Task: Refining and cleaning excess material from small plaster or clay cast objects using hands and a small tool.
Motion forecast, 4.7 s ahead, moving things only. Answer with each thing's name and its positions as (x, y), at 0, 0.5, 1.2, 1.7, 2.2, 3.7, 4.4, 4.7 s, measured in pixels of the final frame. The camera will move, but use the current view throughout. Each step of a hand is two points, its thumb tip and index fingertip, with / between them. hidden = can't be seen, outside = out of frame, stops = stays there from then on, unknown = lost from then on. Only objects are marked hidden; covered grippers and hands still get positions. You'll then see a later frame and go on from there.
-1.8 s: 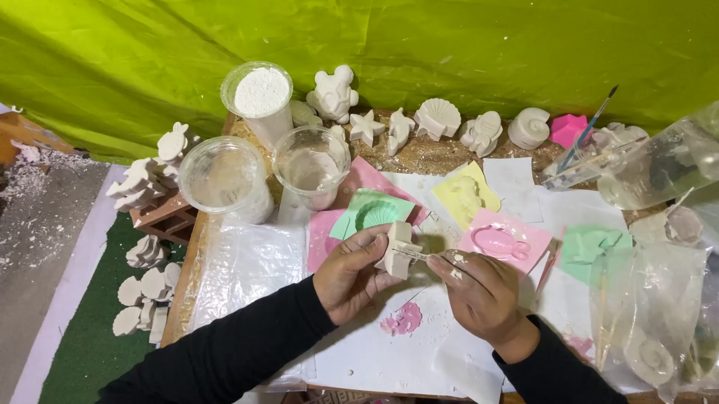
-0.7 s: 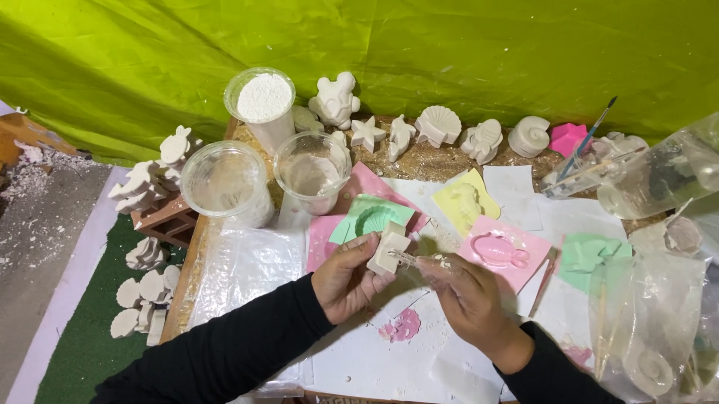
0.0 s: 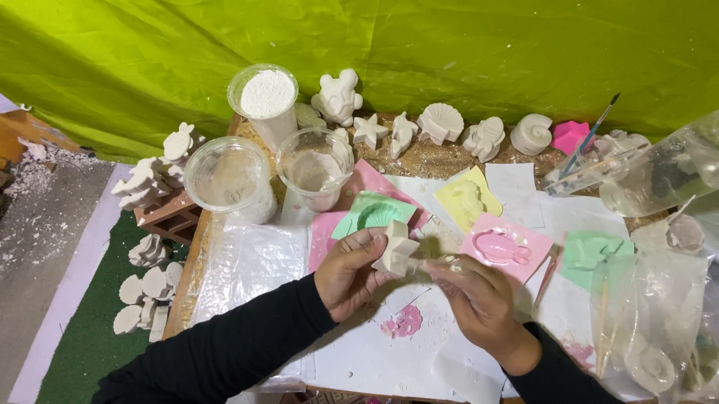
small plaster-covered scraping tool: (418, 264) (398, 283) (415, 262) (419, 264) (414, 272) (427, 254) (425, 271) (403, 271)
left hand: (385, 240)/(402, 235) (376, 232)/(383, 236) (385, 240)/(400, 237) (383, 239)/(395, 234) (385, 241)/(418, 251) (392, 249)/(416, 231) (380, 236)/(405, 222) (377, 232)/(400, 216)
right hand: (443, 277)/(430, 267) (428, 292)/(420, 284) (442, 276)/(426, 262) (436, 280)/(422, 263) (437, 283)/(423, 272) (442, 276)/(433, 258) (431, 285)/(425, 274) (425, 287)/(410, 273)

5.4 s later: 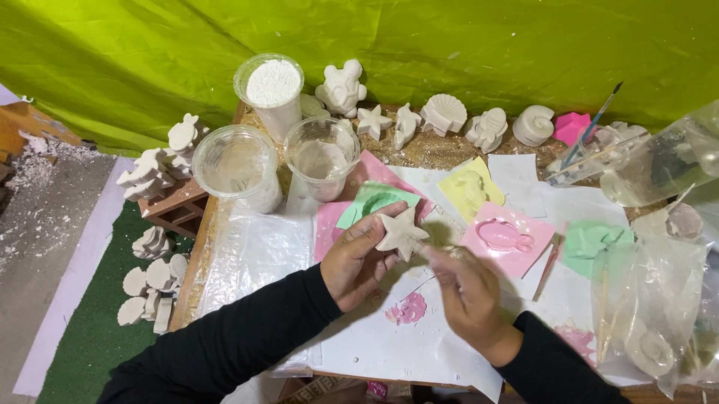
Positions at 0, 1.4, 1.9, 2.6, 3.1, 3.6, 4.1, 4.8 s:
white plaster starfish: (401, 233) (408, 242) (405, 240) (410, 250) (410, 250) (400, 234) stops
small plaster-covered scraping tool: (430, 252) (429, 246) (429, 243) (429, 244) (429, 244) (397, 263) (430, 240) (419, 247)
left hand: (381, 221)/(405, 207) (397, 240)/(413, 208) (387, 229)/(411, 207) (398, 239)/(413, 256) (399, 239)/(413, 257) (382, 221)/(407, 204) stops
right hand: (434, 269)/(428, 257) (442, 274)/(439, 250) (444, 265)/(438, 247) (443, 267)/(438, 246) (445, 265)/(439, 246) (443, 281)/(412, 265) (443, 263)/(436, 243) (437, 264)/(428, 248)

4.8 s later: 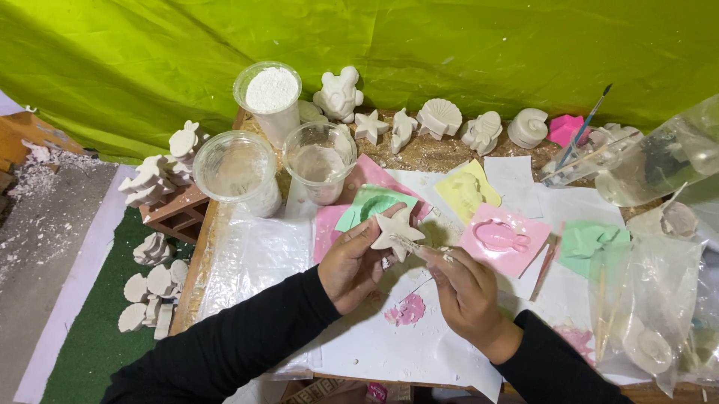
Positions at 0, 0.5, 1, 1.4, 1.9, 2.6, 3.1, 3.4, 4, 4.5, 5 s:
white plaster starfish: (397, 232) (398, 236) (400, 238) (400, 240) (401, 242) (406, 247) (405, 241) (404, 238) (404, 241) (410, 245) (410, 251)
small plaster-covered scraping tool: (416, 248) (400, 262) (425, 258) (426, 247) (415, 261) (425, 247) (436, 243) (427, 250) (422, 250) (438, 244) (464, 236)
left hand: (379, 222)/(402, 206) (380, 226)/(403, 210) (382, 228)/(406, 209) (384, 229)/(407, 213) (386, 231)/(409, 213) (410, 263)/(370, 185) (401, 258)/(367, 185) (396, 253)/(373, 189) (394, 244)/(411, 209) (405, 262)/(414, 221) (412, 265)/(382, 218)
right hand: (434, 265)/(424, 248) (442, 282)/(413, 265) (433, 281)/(425, 262) (438, 267)/(430, 251) (435, 275)/(415, 259) (450, 263)/(434, 248) (453, 269)/(448, 244) (443, 278)/(437, 256) (434, 277)/(430, 253) (449, 266)/(447, 244) (437, 265)/(440, 241)

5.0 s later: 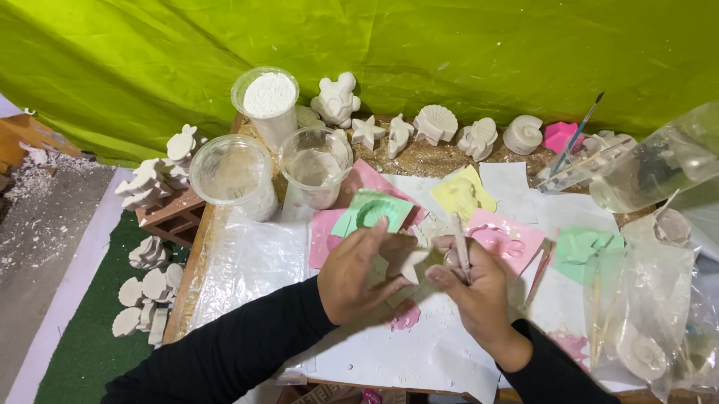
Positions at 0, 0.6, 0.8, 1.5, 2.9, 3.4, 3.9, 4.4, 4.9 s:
small plaster-covered scraping tool: (460, 244) (446, 241) (441, 240) (443, 234) (428, 253) (422, 257) (437, 245) (422, 257) (419, 257)
left hand: (408, 272)/(379, 225) (404, 270)/(419, 229) (391, 249)/(411, 227) (396, 255)/(410, 226) (404, 269)/(381, 219) (410, 277)/(389, 228) (409, 276)/(384, 228) (407, 274)/(385, 230) (403, 271)/(383, 224)
right hand: (433, 272)/(436, 248) (431, 270)/(437, 271) (449, 265)/(441, 237) (456, 251)/(453, 233) (455, 270)/(444, 253) (440, 274)/(433, 253) (456, 264)/(449, 245) (440, 276)/(432, 255) (451, 271)/(430, 257)

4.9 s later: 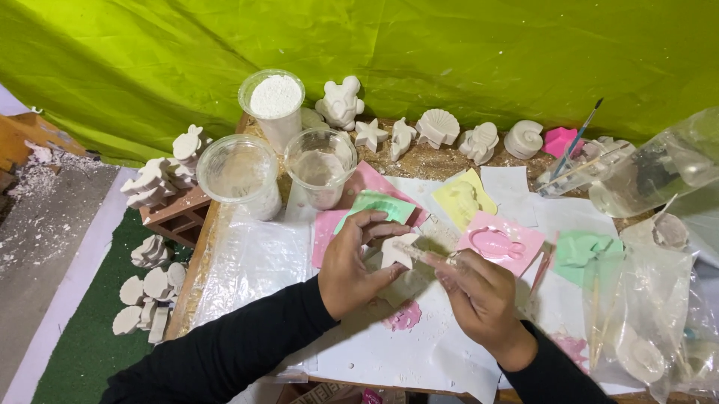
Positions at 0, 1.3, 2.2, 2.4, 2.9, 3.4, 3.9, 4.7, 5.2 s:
white plaster starfish: (399, 252) (402, 243) (431, 254) (415, 259) (336, 290) (333, 279) (332, 286) (337, 285) (342, 288)
small plaster-covered scraping tool: (421, 255) (454, 269) hidden hidden hidden hidden hidden hidden hidden
clear plastic bag: (259, 276) (259, 276) (259, 276) (259, 276) (259, 276) (250, 308) (254, 308) (262, 323) (253, 338)
left hand: (405, 268)/(385, 222) (400, 261)/(380, 211) (248, 249)/(217, 246) (252, 260)/(221, 257) (254, 258)/(229, 233) (226, 249)/(233, 239) (223, 264)/(236, 226) (241, 258)/(236, 263) (240, 283)/(238, 282)
right hand: (453, 269)/(431, 254) (457, 276)/(445, 257) (440, 277)/(440, 232) (421, 283)/(421, 240) (342, 305)/(325, 269) (337, 296)/(324, 260) (336, 302)/(322, 267) (343, 301)/(328, 266) (349, 305)/(334, 269)

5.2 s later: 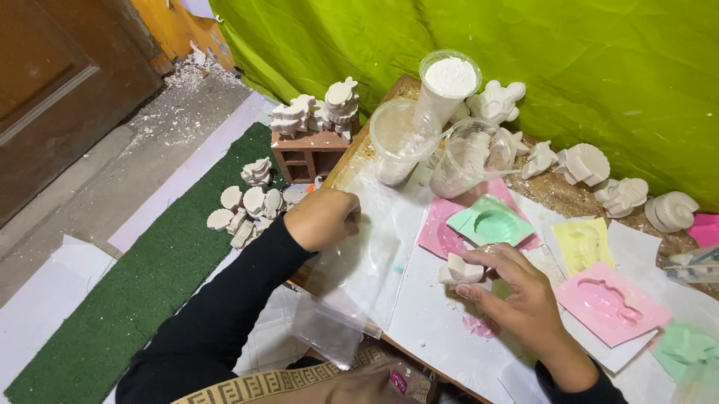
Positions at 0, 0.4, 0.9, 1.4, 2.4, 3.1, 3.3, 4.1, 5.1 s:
white plaster starfish: (463, 274) (479, 280) (651, 367) outside (632, 308) (601, 346) (627, 353) (566, 256) (545, 256)
clear plastic bag: (351, 281) (359, 286) (608, 327) (664, 322) (616, 341) (695, 368) (682, 358) (668, 276) (636, 276)
left hand: (350, 230)/(348, 228) (344, 233)/(369, 246) (609, 279)/(610, 252) (592, 263)/(634, 264) (601, 320)/(628, 297) (704, 358)/outside outside (562, 277)/(542, 263) (547, 239)/(555, 239)
right hand: (463, 291)/(461, 254) (481, 302)/(485, 261) (634, 403)/(716, 322) outside (631, 345)/(624, 328) outside (594, 388)/(629, 312) (552, 286)/(581, 262) outside

